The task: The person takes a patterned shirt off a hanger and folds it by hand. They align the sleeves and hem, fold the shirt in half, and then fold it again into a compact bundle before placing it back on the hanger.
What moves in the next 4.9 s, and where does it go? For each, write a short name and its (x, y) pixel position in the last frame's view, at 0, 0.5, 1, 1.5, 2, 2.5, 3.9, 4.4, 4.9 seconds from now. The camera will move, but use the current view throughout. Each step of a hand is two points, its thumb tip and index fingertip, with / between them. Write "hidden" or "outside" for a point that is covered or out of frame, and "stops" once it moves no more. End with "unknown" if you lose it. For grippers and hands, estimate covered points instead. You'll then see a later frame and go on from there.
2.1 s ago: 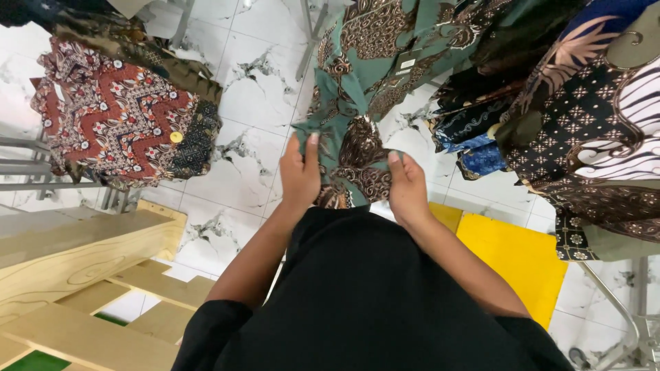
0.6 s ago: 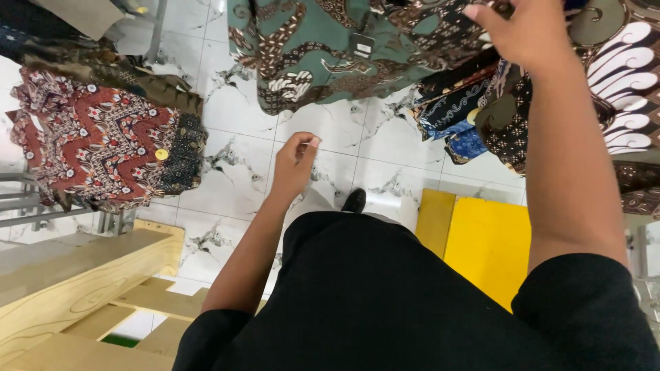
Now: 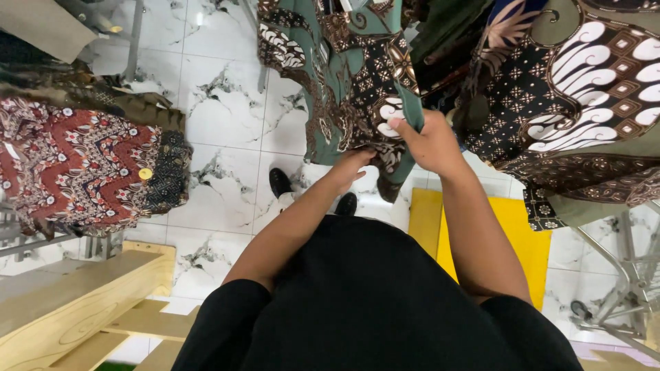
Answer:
green batik shirt on white hanger: (349, 82) (372, 92) (384, 104) (381, 100) (386, 103) (392, 100) (386, 117) (405, 110) (393, 119)
left hand: (377, 150)/(371, 149) (343, 155)/(347, 154) (345, 177)/(340, 191) (337, 162)/(328, 187) (324, 154)/(319, 167) (325, 152)/(315, 180) (342, 168)/(342, 189) (338, 159)/(332, 187) (332, 158)/(325, 187)
right hand: (397, 119)/(414, 141) (399, 149)/(397, 155) (441, 139)/(431, 146) (440, 147)/(425, 161) (458, 141)/(441, 155) (461, 138)/(445, 153) (455, 166)/(437, 183) (469, 160)/(450, 178) (462, 162)/(445, 180)

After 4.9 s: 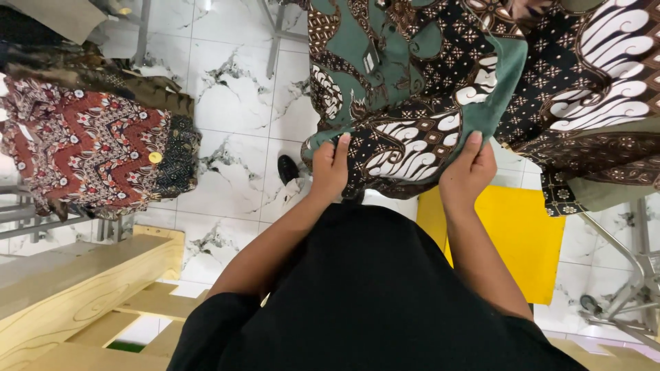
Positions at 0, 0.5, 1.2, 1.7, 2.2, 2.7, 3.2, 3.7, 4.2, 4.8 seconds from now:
green batik shirt on white hanger: (410, 91) (407, 92) (414, 89) (412, 94) (403, 93) (397, 94) (409, 89) (419, 93) (421, 86) (413, 85)
left hand: (345, 133)/(337, 163) (341, 141)/(333, 164) (348, 141)/(341, 168) (346, 134)/(339, 163) (339, 136)/(333, 163) (347, 157)/(350, 146) (339, 136)/(346, 161) (350, 135)/(355, 157) (351, 127)/(361, 143) (358, 130)/(364, 135)
right hand: (481, 137)/(462, 156) (451, 155)/(436, 176) (461, 148)/(443, 169) (471, 144)/(452, 166) (455, 146)/(443, 167) (421, 172)/(413, 181) (404, 186)/(413, 207) (471, 155)/(447, 189) (460, 145)/(449, 184) (439, 155)/(435, 157)

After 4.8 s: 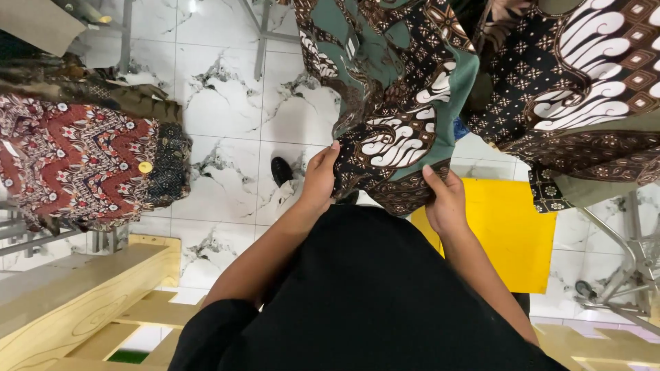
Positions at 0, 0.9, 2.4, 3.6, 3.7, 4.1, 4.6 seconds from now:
green batik shirt on white hanger: (394, 95) (410, 88) (413, 89) (423, 112) (418, 108) (371, 103) (349, 107)
left hand: (341, 142)/(348, 145) (350, 139)/(358, 158) (386, 158)/(391, 162) (298, 117)/(318, 125) (299, 109)/(313, 121) (229, 128)/(237, 131) (190, 121)/(196, 125)
right hand: (424, 163)/(420, 164) (451, 163)/(446, 183) (429, 165)/(420, 166) (478, 205)/(458, 182) (485, 201)/(464, 179) (481, 186)/(470, 184) (502, 180)/(489, 189)

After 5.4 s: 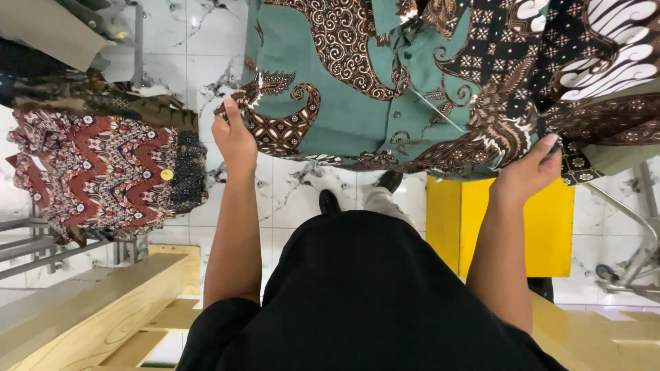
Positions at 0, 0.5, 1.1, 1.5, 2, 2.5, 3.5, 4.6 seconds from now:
green batik shirt on white hanger: (390, 88) (389, 85) (392, 86) (384, 86) (376, 102) stops
left hand: (225, 101)/(214, 118) (220, 100)/(212, 119) (227, 104)/(234, 122) (231, 102)/(231, 132) (267, 145)/(259, 163) (258, 139)/(263, 163) (216, 120)/(230, 149) (270, 151)/(260, 161)
right hand: (552, 139)/(535, 157) (555, 134)/(536, 144) (548, 129)/(533, 149) (539, 136)/(529, 161) (465, 173)/(464, 171) (478, 166)/(464, 177) (529, 156)/(511, 172) (456, 178)/(482, 170)

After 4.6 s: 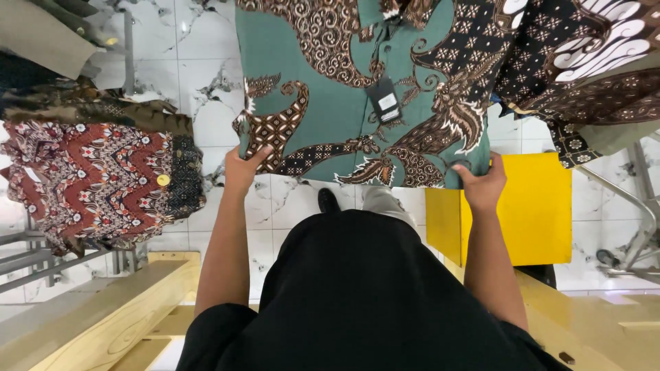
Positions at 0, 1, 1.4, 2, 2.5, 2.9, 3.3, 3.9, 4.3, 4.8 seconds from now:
green batik shirt on white hanger: (369, 93) (368, 92) (371, 93) (372, 95) (369, 112) (368, 113) (368, 103) (383, 92) (378, 91) (368, 108)
left hand: (266, 147)/(257, 158) (231, 134)/(248, 141) (221, 118)/(225, 144) (248, 139)/(251, 158) (280, 184)/(275, 190) (266, 186)/(267, 197) (243, 137)/(247, 138) (239, 131)/(254, 148) (256, 140)/(262, 152) (284, 204)/(278, 206)
right hand: (455, 166)/(481, 157) (501, 150)/(488, 163) (534, 139)/(521, 162) (506, 161)/(494, 173) (426, 202)/(436, 214) (440, 198)/(439, 211) (482, 156)/(474, 173) (519, 146)/(508, 160) (490, 154)/(484, 169) (417, 219)/(433, 234)

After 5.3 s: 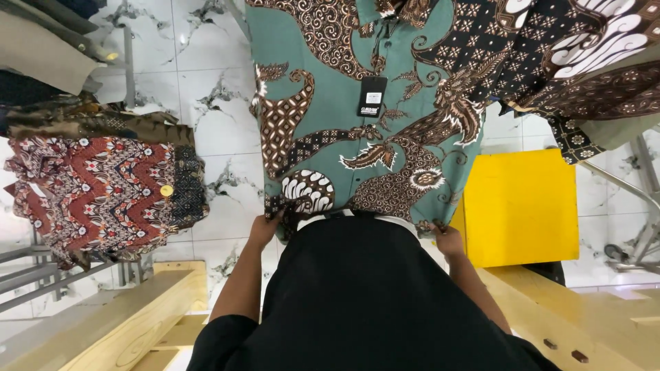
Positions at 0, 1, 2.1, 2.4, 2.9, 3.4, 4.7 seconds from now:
green batik shirt on white hanger: (369, 113) (373, 91) (371, 71) (376, 70) (376, 34) outside outside
left hand: (282, 211)/(279, 223) (240, 129)/(245, 157) (237, 117)/(247, 126) (279, 129)/(281, 133) (312, 88)/(310, 89) outside outside
right hand: (429, 224)/(434, 232) (511, 146)/(500, 160) (507, 121)/(500, 139) (482, 131)/(480, 142) (456, 77)/(476, 67) outside outside

